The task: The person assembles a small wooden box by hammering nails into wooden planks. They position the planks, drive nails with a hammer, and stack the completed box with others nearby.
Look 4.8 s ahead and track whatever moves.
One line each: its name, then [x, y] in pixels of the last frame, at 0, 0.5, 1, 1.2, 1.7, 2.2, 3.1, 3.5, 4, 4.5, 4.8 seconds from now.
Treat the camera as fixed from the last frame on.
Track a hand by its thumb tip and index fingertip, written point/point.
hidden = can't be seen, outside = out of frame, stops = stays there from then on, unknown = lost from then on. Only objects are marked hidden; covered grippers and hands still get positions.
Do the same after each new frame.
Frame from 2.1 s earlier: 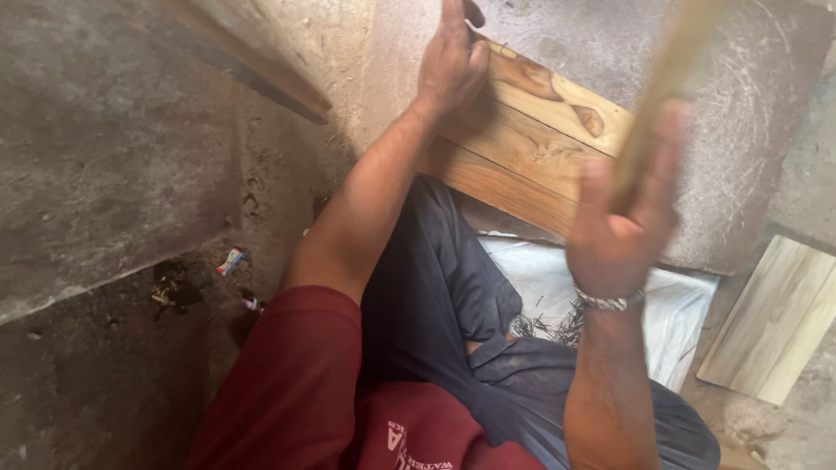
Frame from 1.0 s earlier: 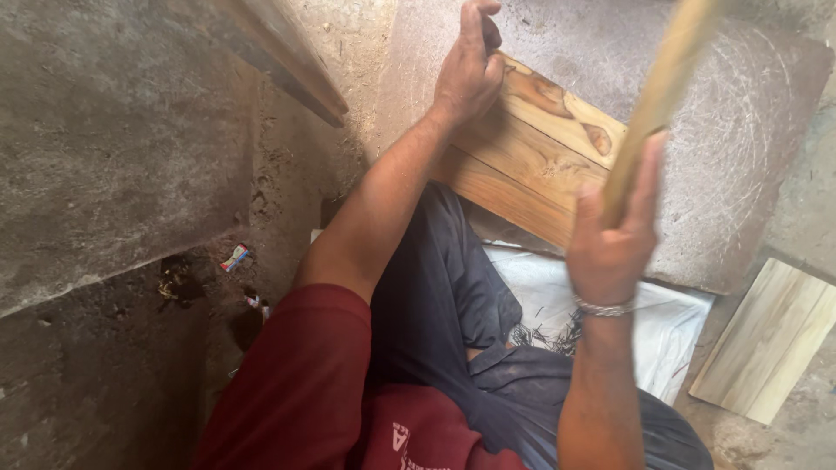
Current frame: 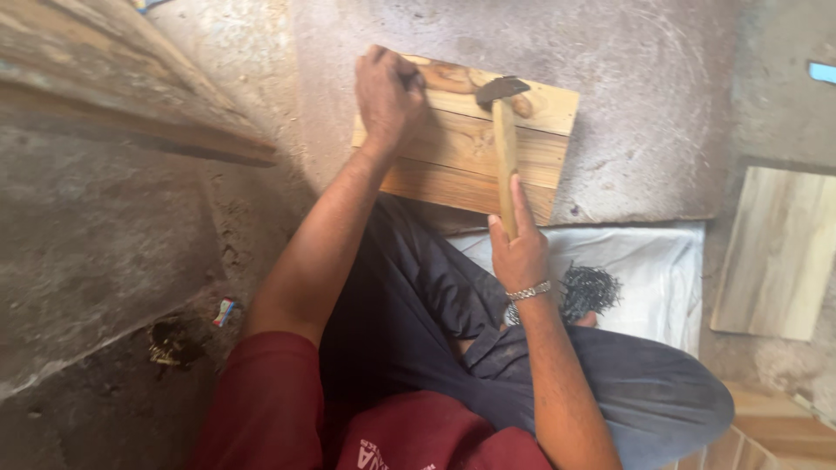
wooden-handled hammer: [506, 146] [499, 166] [452, 150] [443, 125] [438, 136] [413, 157] [425, 121] [414, 129] [471, 107] [487, 109] [507, 115]
wooden box with knotted planks: [468, 137] [462, 127] [462, 127] [462, 127] [462, 127] [460, 120] [464, 132] stops
left hand: [408, 78]/[408, 78] [384, 59]/[379, 39] [382, 44]/[389, 51] [382, 46]/[385, 47] [361, 40]/[369, 18] [365, 43]/[370, 30] [364, 45]/[386, 50] [363, 43]/[387, 49] [372, 50]/[382, 50] [405, 63]/[401, 56] [405, 64]/[401, 58]
right hand: [490, 220]/[516, 177] [486, 238]/[516, 192] [457, 205]/[471, 165] [446, 181]/[462, 141] [473, 200]/[472, 152] [478, 201]/[450, 172] [471, 178]/[458, 143] [460, 181]/[450, 143] [484, 176]/[499, 134] [485, 167]/[499, 135] [502, 182]/[510, 150]

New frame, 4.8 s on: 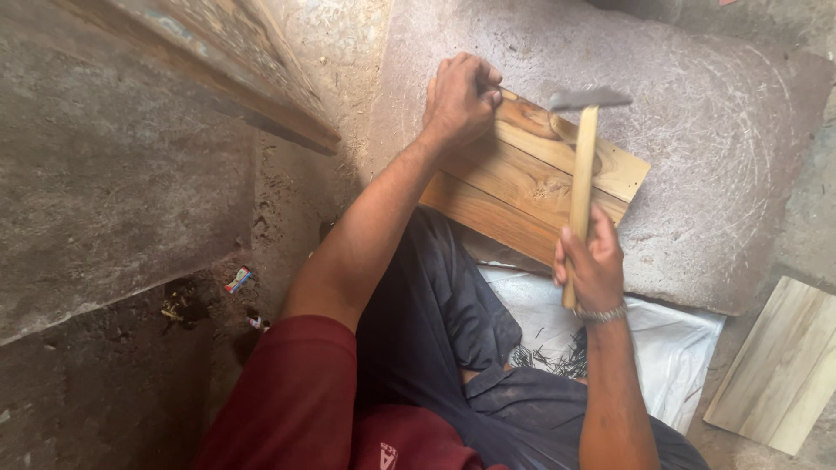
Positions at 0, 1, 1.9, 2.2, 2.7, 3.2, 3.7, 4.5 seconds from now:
wooden-handled hammer: [584, 167] [559, 213] [527, 64] [532, 55] [530, 54] [515, 51] [511, 38] [480, 43]
left hand: [494, 92]/[493, 85] [465, 90]/[483, 80] [479, 93]/[492, 87] [480, 82]/[492, 84] [527, 111]/[511, 65] [512, 101]/[505, 68] [515, 94]/[508, 66] [487, 83]/[489, 52]
right hand: [562, 229]/[574, 200] [550, 277]/[581, 245] [568, 4]/[578, 8] [584, 8]/[594, 12] [576, 32]/[593, 38] [521, 86]/[517, 80] [504, 100]/[510, 84] [509, 100]/[506, 81]

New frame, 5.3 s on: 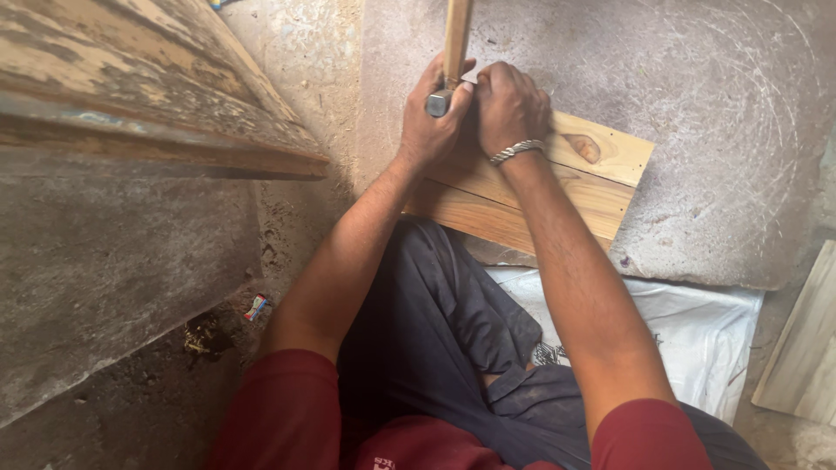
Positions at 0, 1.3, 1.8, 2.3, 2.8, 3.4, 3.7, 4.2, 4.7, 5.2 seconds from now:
wooden-handled hammer: [456, 42] [551, 53] [545, 43] [536, 77] [510, 112] [533, 164] [542, 247] [505, 274] [513, 257] [519, 214]
wooden box with knotted planks: [528, 172] [528, 172] [528, 172] [528, 172] [528, 172] [528, 172] [528, 172] [528, 172] [518, 182] [506, 183]
left hand: [465, 89]/[460, 53] [465, 88]/[451, 63] [460, 82]/[446, 51] [455, 75]/[422, 25] [468, 96]/[433, 26] [470, 108]/[450, 41] [467, 101]/[472, 81] [459, 94]/[462, 69] [456, 82]/[462, 86] [456, 81]/[460, 85]
right hand: [481, 76]/[486, 79] [520, 54]/[542, 40] [510, 32]/[521, 37] [522, 50]/[532, 68] [502, 96]/[491, 100] [519, 177]/[521, 172] [532, 258]/[545, 241] [514, 331]/[508, 294] [510, 310]/[527, 279] [512, 278]/[532, 244]

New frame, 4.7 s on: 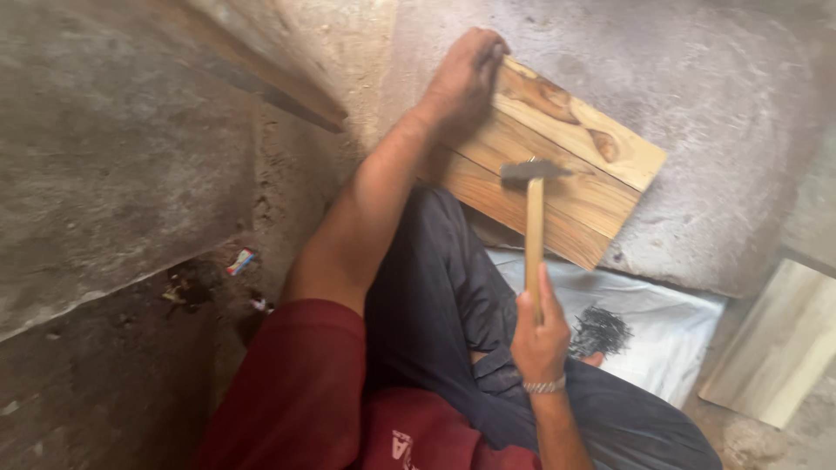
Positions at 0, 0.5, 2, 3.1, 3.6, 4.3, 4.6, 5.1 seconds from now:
wooden-handled hammer: [534, 232] [545, 190] [618, 51] [600, 103] [595, 132] [591, 312] [604, 275] [636, 264]
wooden box with knotted planks: [546, 159] [539, 156] [539, 156] [539, 156] [539, 156] [536, 163] [520, 165] [523, 166]
left hand: [500, 47]/[502, 54] [500, 46]/[502, 52] [498, 38]/[496, 44] [494, 39]/[492, 50] [493, 40]/[491, 47] [471, 95]/[441, 77] [470, 127]/[427, 101] [532, 357]/[537, 343]
right hand: [526, 285]/[546, 255] [529, 254]/[551, 223] [602, 182]/[620, 141] [573, 200]/[608, 167] [566, 222]/[596, 191] [556, 363]/[588, 345] [573, 327]/[603, 306] [590, 304]/[634, 298]

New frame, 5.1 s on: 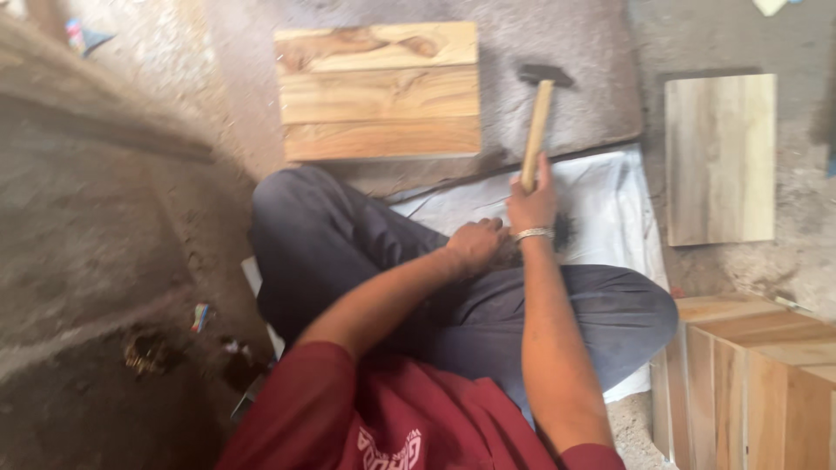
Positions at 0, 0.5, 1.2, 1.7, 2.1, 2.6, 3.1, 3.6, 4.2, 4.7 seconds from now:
wooden-handled hammer: [538, 123] [539, 120] [518, 52] [518, 52] [518, 52] [526, 84] [489, 54] outside outside outside
wooden box with knotted planks: [379, 91] [379, 91] [398, 56] [399, 63] stops
left hand: [498, 252]/[499, 239] [509, 252]/[503, 246] [338, 64]/[339, 42] outside outside outside outside [323, 7]/outside [325, 7]/outside [322, 11]/outside
right hand: [515, 175]/[547, 148] [507, 181]/[541, 156] outside outside [476, 66]/[496, 36] [522, 121]/[516, 115] [472, 133]/[496, 101] [369, 75]/[375, 29] [375, 68]/[370, 15] [372, 68]/[366, 19]

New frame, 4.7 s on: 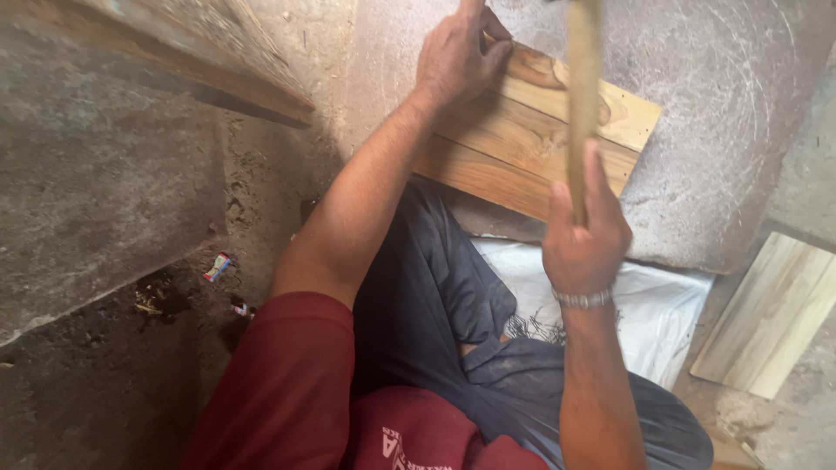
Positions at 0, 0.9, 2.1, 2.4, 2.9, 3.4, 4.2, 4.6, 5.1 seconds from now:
wooden-handled hammer: [583, 78] [757, 116] [561, 338] [542, 314] [591, 292] [660, 212] [643, 281] [641, 280] [633, 263]
wooden box with knotted planks: [536, 134] [536, 134] [536, 134] [533, 129] [607, 103] [534, 93] [544, 159] [523, 178] [523, 178]
left hand: [505, 46]/[497, 15] [492, 32]/[486, 7] [459, 34]/[435, 22] [459, 96]/[435, 82] [512, 79]/[496, 49] [503, 234]/[492, 219] [459, 161]/[426, 111] [547, 354]/[545, 345] [527, 358]/[533, 353]
right hand: [556, 184]/[591, 145] [587, 208]/[633, 170] [529, 392]/[563, 362] [523, 356]/[550, 320] [553, 329]/[588, 301] [613, 260]/[655, 233] [601, 324]/[629, 290] [607, 317]/[626, 288] [589, 306]/[617, 288]

